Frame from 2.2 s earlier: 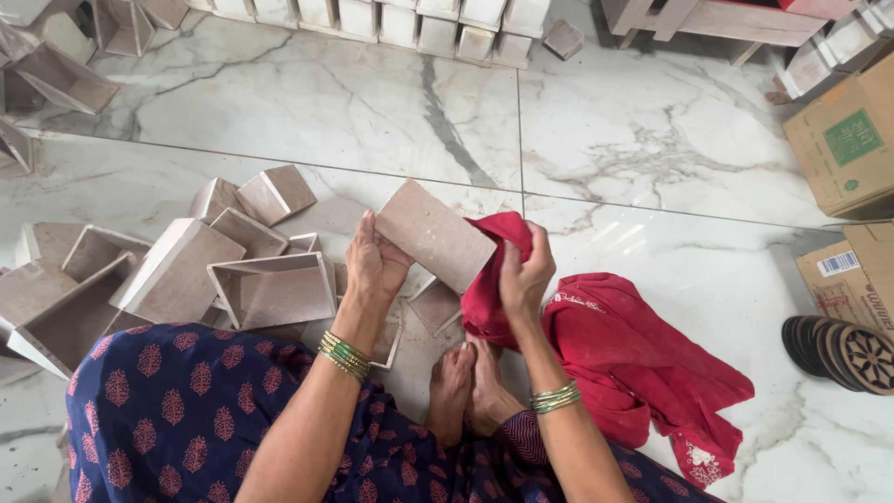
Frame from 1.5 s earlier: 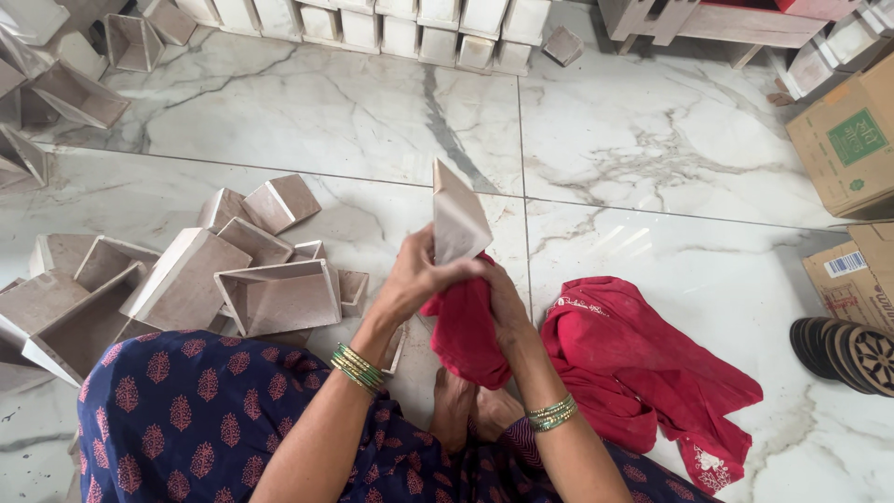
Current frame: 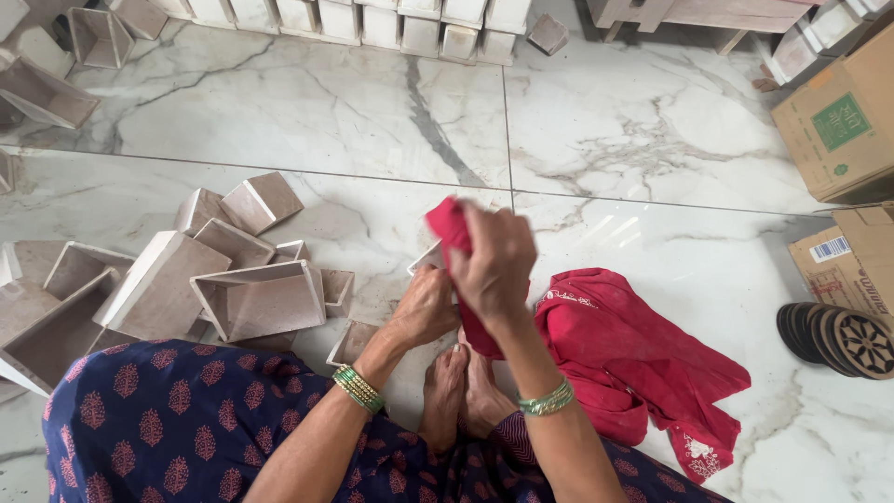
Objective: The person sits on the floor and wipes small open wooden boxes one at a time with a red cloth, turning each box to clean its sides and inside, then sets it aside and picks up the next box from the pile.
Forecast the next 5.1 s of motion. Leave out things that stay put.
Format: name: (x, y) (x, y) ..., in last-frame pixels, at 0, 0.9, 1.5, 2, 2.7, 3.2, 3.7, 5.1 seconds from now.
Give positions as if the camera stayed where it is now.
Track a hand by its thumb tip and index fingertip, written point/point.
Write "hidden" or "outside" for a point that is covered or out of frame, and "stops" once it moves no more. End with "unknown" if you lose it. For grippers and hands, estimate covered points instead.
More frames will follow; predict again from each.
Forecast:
small open wooden box: (427, 260) (466, 267) (456, 272) (460, 283) (486, 265) (461, 259) (468, 276) (482, 237)
red cloth: (458, 258) (503, 263) (504, 268) (505, 273) (503, 324) (540, 251) (518, 263) (438, 257)
left hand: (463, 306)/(451, 301) (456, 306)/(463, 270) (448, 305)/(455, 271) (456, 316)/(460, 280) (420, 252)/(431, 245) (398, 224)/(409, 266) (413, 236)/(415, 277) (414, 235)/(413, 249)
right hand: (461, 231)/(461, 205) (502, 229)/(496, 216) (501, 230)/(503, 220) (487, 260)/(486, 230) (534, 235)/(521, 227) (587, 202)/(593, 188) (530, 197)/(542, 187) (418, 263)/(421, 252)

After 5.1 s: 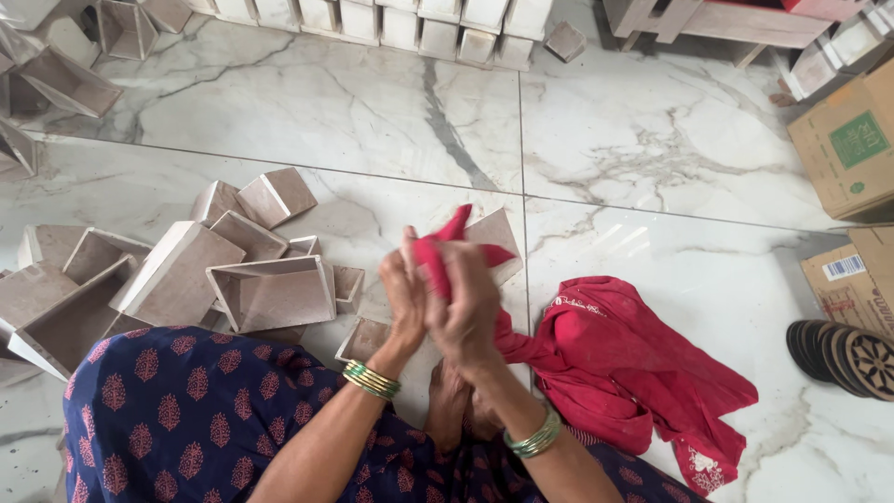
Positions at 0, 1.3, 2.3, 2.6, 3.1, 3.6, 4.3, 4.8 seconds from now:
small open wooden box: (493, 240) (505, 238) (441, 282) (455, 274) (438, 278) (455, 254) (444, 278) (434, 290)
red cloth: (450, 258) (513, 305) (484, 246) (492, 235) (468, 240) (501, 274) (484, 313) (465, 262)
left hand: (425, 236)/(423, 249) (509, 297)/(492, 224) (480, 311)/(474, 312) (483, 318)/(477, 310) (482, 318)/(481, 309) (456, 265)/(447, 259) (481, 262)/(461, 283) (434, 223)/(440, 258)
right hand: (430, 263)/(433, 253) (549, 248)/(513, 233) (493, 242)/(498, 209) (502, 220)/(510, 186) (485, 247)/(485, 206) (527, 233)/(524, 227) (519, 221)/(523, 223) (448, 257)/(475, 215)

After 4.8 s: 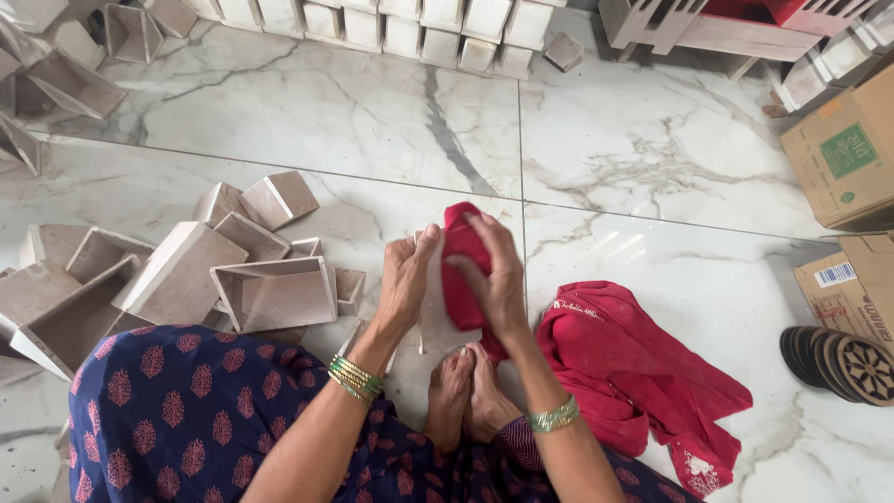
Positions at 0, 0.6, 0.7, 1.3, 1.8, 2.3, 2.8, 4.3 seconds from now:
small open wooden box: (434, 293) (462, 276) (454, 247) (425, 229) (451, 251) (441, 244) (443, 291) (473, 259)
red cloth: (465, 265) (449, 276) (440, 281) (478, 281) (493, 290) (494, 297) (466, 245) (458, 287)
left hand: (435, 227)/(440, 262) (424, 236)/(455, 240) (410, 220)/(442, 233) (380, 209)/(411, 211) (425, 219)/(410, 203) (428, 219)/(422, 195) (449, 259)/(453, 207) (429, 226)/(460, 210)
right hand: (448, 260)/(475, 220) (458, 255)/(454, 227) (455, 280)/(438, 245) (480, 262)/(491, 227) (481, 278)/(491, 257) (501, 250)/(492, 238) (486, 249)/(477, 217) (460, 255)/(466, 233)

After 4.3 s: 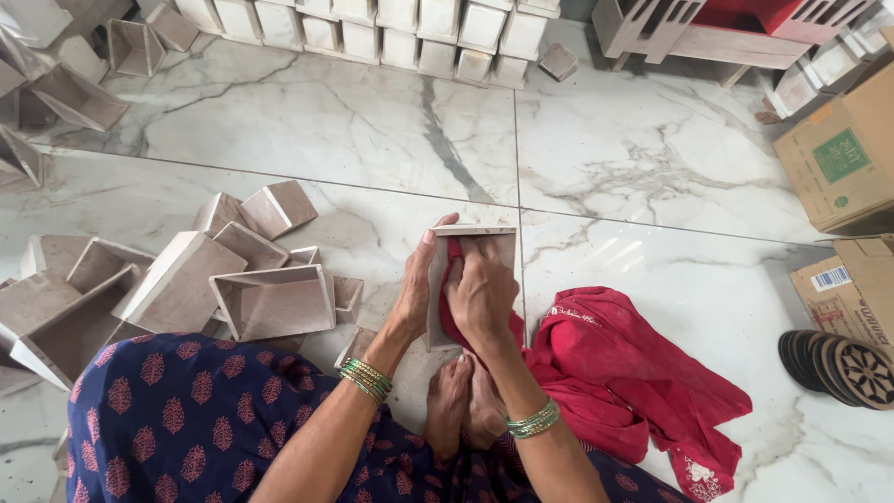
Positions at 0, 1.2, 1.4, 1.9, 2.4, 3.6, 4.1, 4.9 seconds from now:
small open wooden box: (471, 265) (469, 272) (467, 261) (459, 281) (464, 257) (458, 273) (447, 277) (469, 262)
red cloth: (455, 293) (452, 293) (433, 292) (491, 274) (444, 288) (485, 280) (517, 303) (466, 349)
left hand: (427, 233)/(457, 217) (422, 229)/(452, 216) (407, 220)/(450, 212) (445, 229)/(438, 208) (431, 224)/(434, 199) (455, 235)/(450, 222) (428, 222)/(422, 210) (452, 247)/(449, 209)
right hand: (458, 262)/(463, 239) (454, 261)/(447, 246) (440, 284)/(428, 275) (500, 263)/(503, 248) (449, 297)/(444, 290) (459, 265)/(462, 236) (524, 273)/(517, 243) (440, 319)/(428, 310)

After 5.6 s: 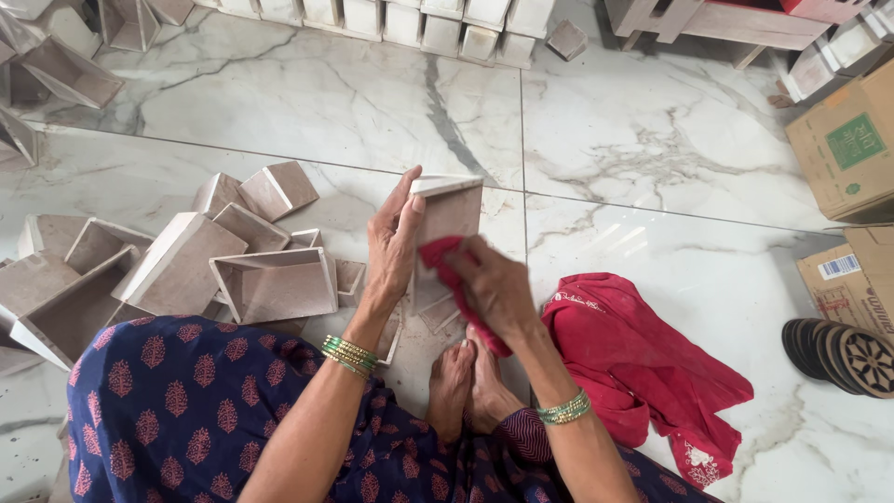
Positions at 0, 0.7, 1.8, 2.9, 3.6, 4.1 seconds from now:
small open wooden box: (446, 231) (448, 228) (464, 262) (501, 253) (471, 261) (499, 291)
red cloth: (453, 277) (514, 332) (541, 307) (418, 269) (537, 279) (538, 265)
left hand: (419, 198)/(414, 170) (427, 209)/(413, 166) (415, 193)/(404, 233) (417, 227)/(436, 253) (392, 219)/(408, 239) (500, 301)/(489, 264)
right hand: (453, 271)/(447, 259) (508, 281)/(503, 280) (529, 282)/(524, 255) (420, 265)/(416, 231) (545, 216)/(535, 224) (516, 235)/(527, 237)

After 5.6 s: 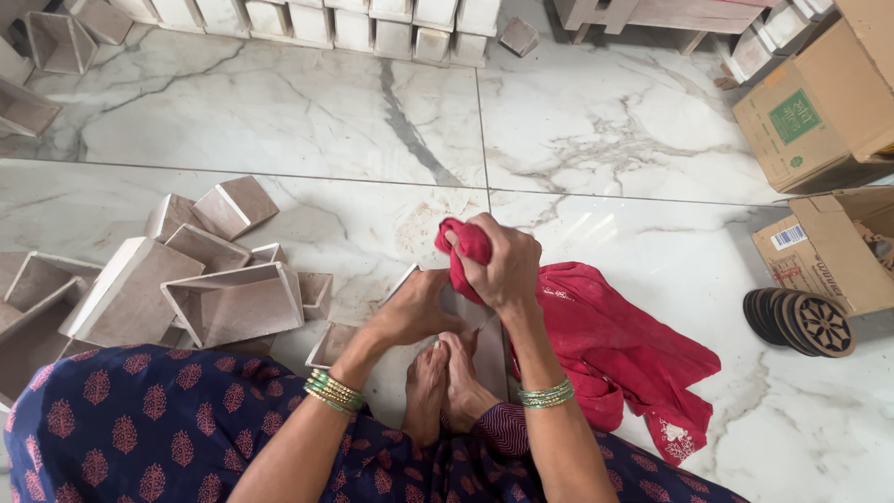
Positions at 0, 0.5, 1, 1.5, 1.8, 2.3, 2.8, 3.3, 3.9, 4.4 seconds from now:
small open wooden box: (458, 300) (472, 288) (464, 245) (419, 259) (455, 230) (411, 264) (447, 256) (447, 249) (426, 251) (387, 224)
red cloth: (465, 254) (502, 238) (395, 247) (478, 239) (404, 256) (439, 228) (507, 273) (522, 220) (483, 217) (482, 256)
left hand: (459, 325)/(459, 289) (471, 313)/(470, 285) (377, 238)/(401, 261) (360, 234)/(380, 233) (364, 236)/(392, 235) (378, 226)/(380, 266) (381, 238)/(389, 239) (399, 242)/(426, 246) (384, 249)/(383, 231) (355, 229)/(340, 210)
right hand: (451, 233)/(472, 230) (508, 204)/(519, 207) (397, 248)/(400, 217) (484, 227)/(493, 208) (423, 260)/(425, 219) (445, 231)/(449, 203) (514, 217)/(506, 214) (510, 216)/(516, 199) (480, 219)/(477, 218) (483, 231)/(502, 201)

